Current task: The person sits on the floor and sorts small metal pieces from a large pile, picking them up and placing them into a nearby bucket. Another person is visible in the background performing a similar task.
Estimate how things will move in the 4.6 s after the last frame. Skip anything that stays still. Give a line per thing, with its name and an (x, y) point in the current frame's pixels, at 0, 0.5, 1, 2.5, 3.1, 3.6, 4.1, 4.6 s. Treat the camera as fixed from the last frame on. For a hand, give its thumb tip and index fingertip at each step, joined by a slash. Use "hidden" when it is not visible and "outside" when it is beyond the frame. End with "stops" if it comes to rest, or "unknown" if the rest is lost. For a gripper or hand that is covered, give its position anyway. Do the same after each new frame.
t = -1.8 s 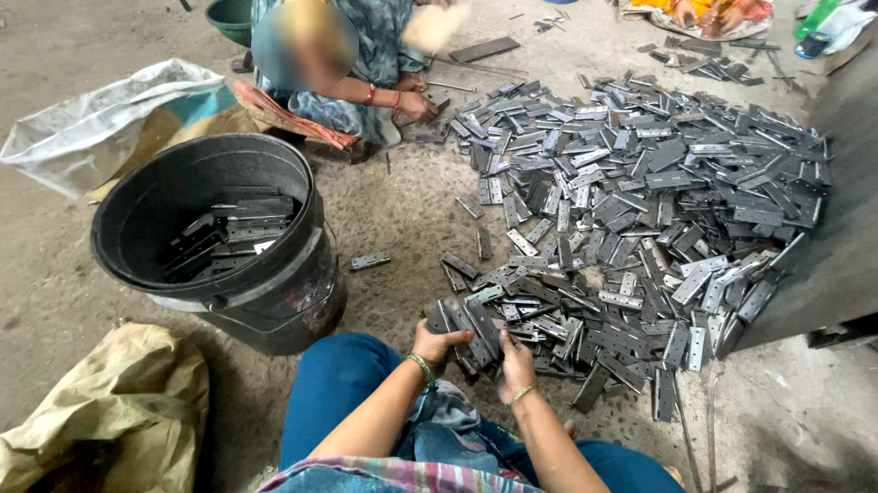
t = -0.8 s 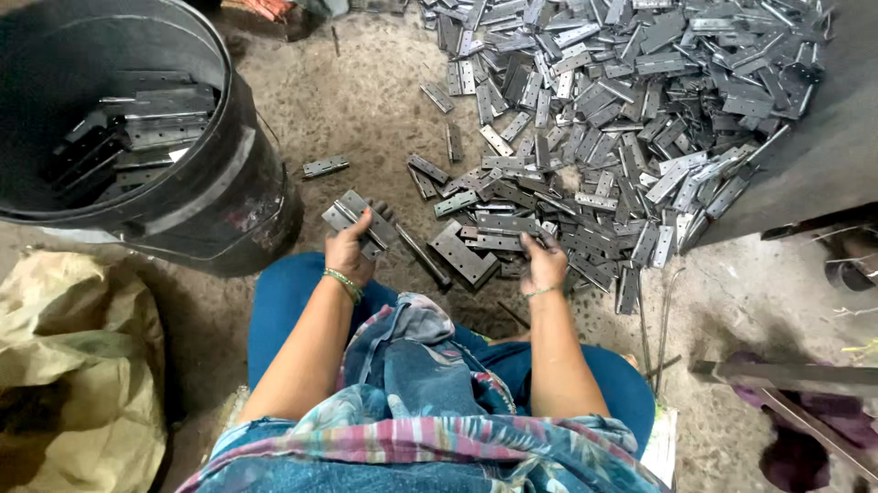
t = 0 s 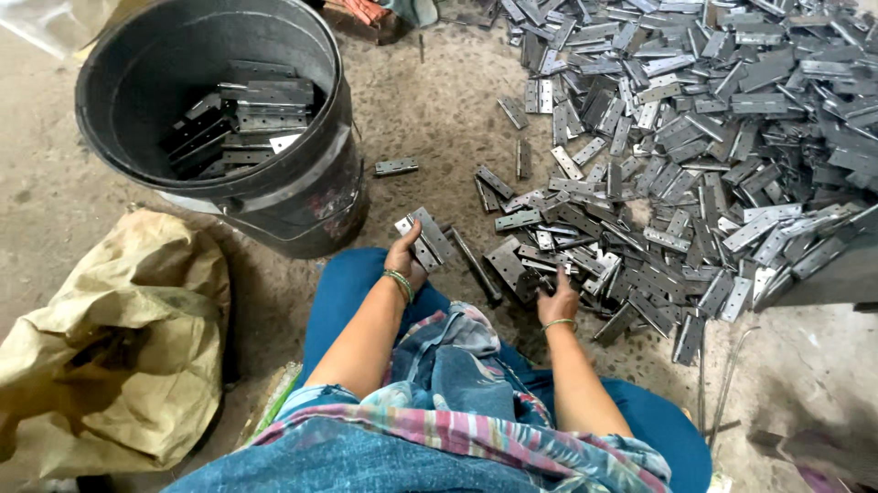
steel butt hinge: (425, 238) (427, 239) (430, 241) (433, 245) (491, 279) (398, 192) (244, 111) hidden
steel butt hinge: (545, 277) (574, 273) (563, 257) (526, 278) (538, 277) (423, 183) (261, 116) hidden
left hand: (418, 223)/(427, 220) (423, 224)/(433, 221) (428, 227)/(434, 224) (411, 220)/(433, 223) (501, 280)/(503, 263) (427, 205)/(415, 181) (271, 127)/(227, 105) (319, 124)/(261, 76)
right hand: (539, 289)/(559, 266) (559, 283)/(573, 266) (574, 266)/(587, 244) (539, 288)/(536, 256) (561, 270)/(563, 249) (598, 279)/(608, 264) (578, 288)/(597, 265) (555, 287)/(556, 259)

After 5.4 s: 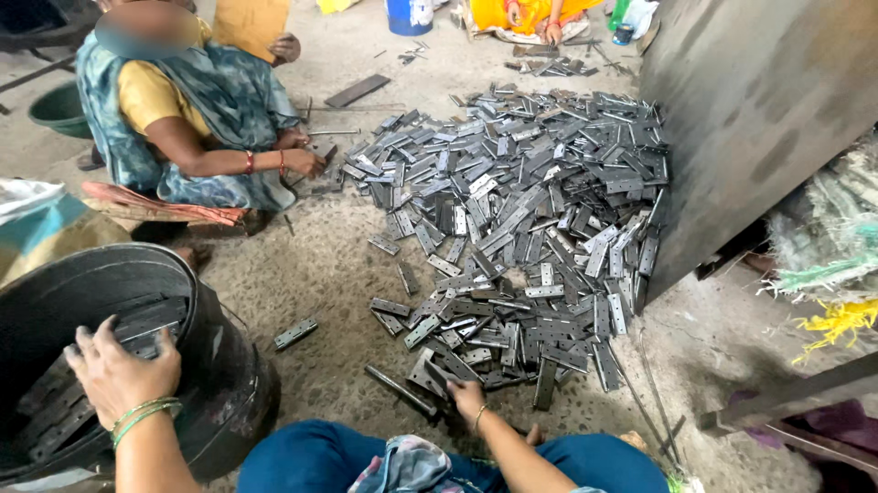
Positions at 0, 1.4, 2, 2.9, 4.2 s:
steel butt hinge: (449, 370) (442, 368) (418, 370) (412, 359) (78, 362)
left hand: (162, 336)/(112, 329) (159, 331)/(118, 320) (329, 350)/(307, 328) (402, 373)/(395, 361) (35, 357)/(48, 345)
right hand: (442, 375)/(442, 373) (426, 383)/(429, 382) (424, 373)/(424, 373) (434, 366)/(428, 363) (486, 353)/(492, 321)

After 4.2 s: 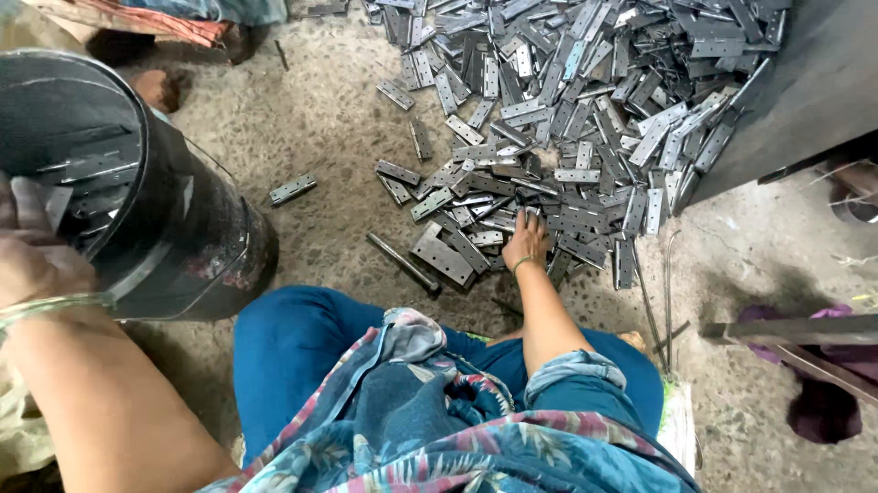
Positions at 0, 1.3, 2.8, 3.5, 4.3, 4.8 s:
steel butt hinge: hidden (457, 254) (42, 129) hidden hidden hidden
steel butt hinge: hidden hidden hidden (468, 223) (464, 257) (460, 256)
left hand: outside/(6, 182) (120, 191)/(78, 164) (12, 166)/(35, 142) (118, 202)/(72, 187) (131, 199)/(96, 190) (120, 194)/(83, 186)
right hand: (509, 243)/(522, 210) (460, 249)/(457, 248) (471, 272)/(473, 236) (474, 235)/(474, 225) (457, 259)/(455, 261) (446, 261)/(445, 256)

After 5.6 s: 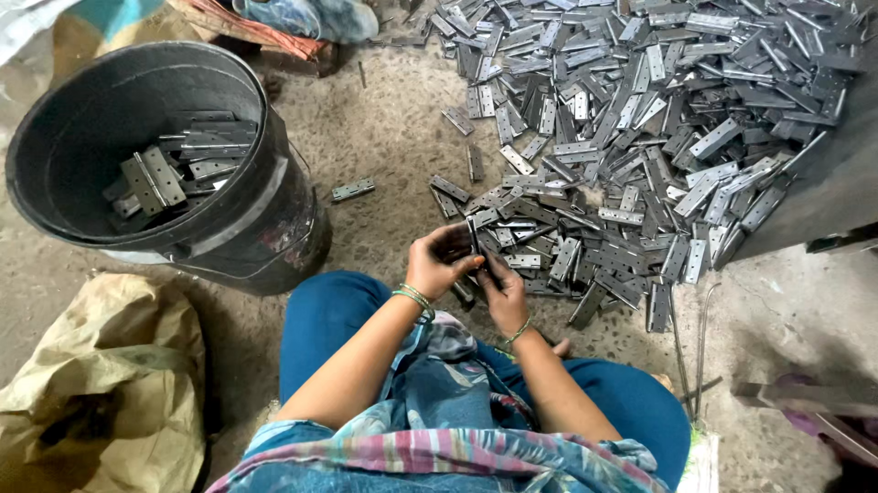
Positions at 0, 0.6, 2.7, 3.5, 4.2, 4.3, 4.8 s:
steel butt hinge: (471, 246) (463, 242) (204, 148) hidden hidden hidden hidden
steel butt hinge: hidden hidden (570, 257) (488, 263) (492, 274) (491, 266) (526, 250)
left hand: (480, 261)/(470, 228) (475, 257)/(465, 232) (220, 150)/(184, 169) (244, 158)/(223, 129) (242, 150)/(222, 120) (264, 148)/(248, 124) (337, 180)/(329, 163)
right hand: (479, 272)/(481, 250) (485, 271)/(480, 255) (555, 270)/(567, 271) (494, 277)/(493, 274) (502, 280)/(509, 279) (507, 274)/(510, 272) (531, 245)/(538, 242)

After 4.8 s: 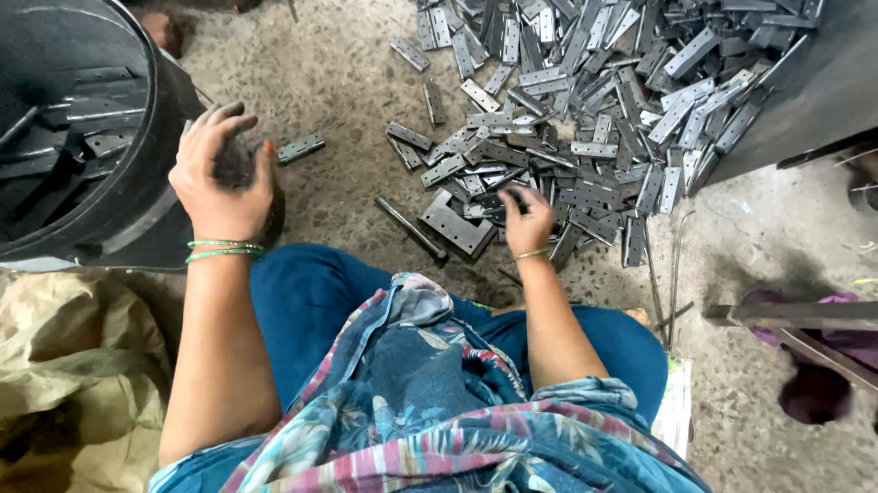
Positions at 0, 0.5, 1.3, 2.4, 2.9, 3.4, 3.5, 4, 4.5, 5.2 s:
steel butt hinge: (499, 203) (491, 210) (468, 220) (397, 192) hidden hidden hidden hidden hidden hidden
steel butt hinge: hidden hidden hidden hidden hidden (609, 209) (579, 192) (468, 226) (462, 220) (475, 231)
left hand: (268, 147)/(252, 128) (269, 170)/(256, 145) (320, 184)/(309, 157) (371, 192)/(374, 191) unknown
right hand: (504, 197)/(511, 193) (498, 212)/(506, 192) (483, 232)/(475, 195) (517, 192)/(519, 183) (580, 236)/(604, 223) (598, 206)/(604, 207) (580, 190)/(579, 191) (472, 231)/(471, 232) (479, 229)/(483, 220) (480, 235)/(490, 238)

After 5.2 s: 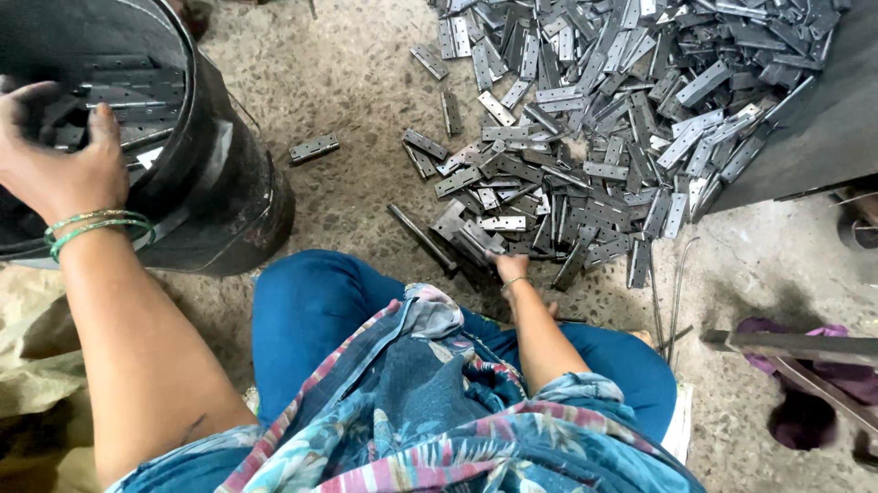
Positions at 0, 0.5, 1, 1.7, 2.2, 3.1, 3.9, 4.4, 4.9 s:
steel butt hinge: (479, 242) (471, 239) (481, 231) (487, 234) (505, 242) (515, 196) (478, 218) (478, 236) (491, 223)
left hand: (104, 132)/(65, 106) (94, 131)/(54, 107) (98, 130)/(62, 106) (91, 132)/(54, 107) (90, 130)/(56, 108) (84, 114)/(60, 122) (87, 117)/(65, 113) unknown
right hand: (483, 246)/(492, 249) (484, 244)/(495, 247) (491, 236)/(497, 228) (490, 251)/(511, 213) (522, 228)/(525, 223) (532, 205)/(543, 182) (492, 235)/(481, 210) (492, 244)/(482, 214) (504, 230)/(514, 210)

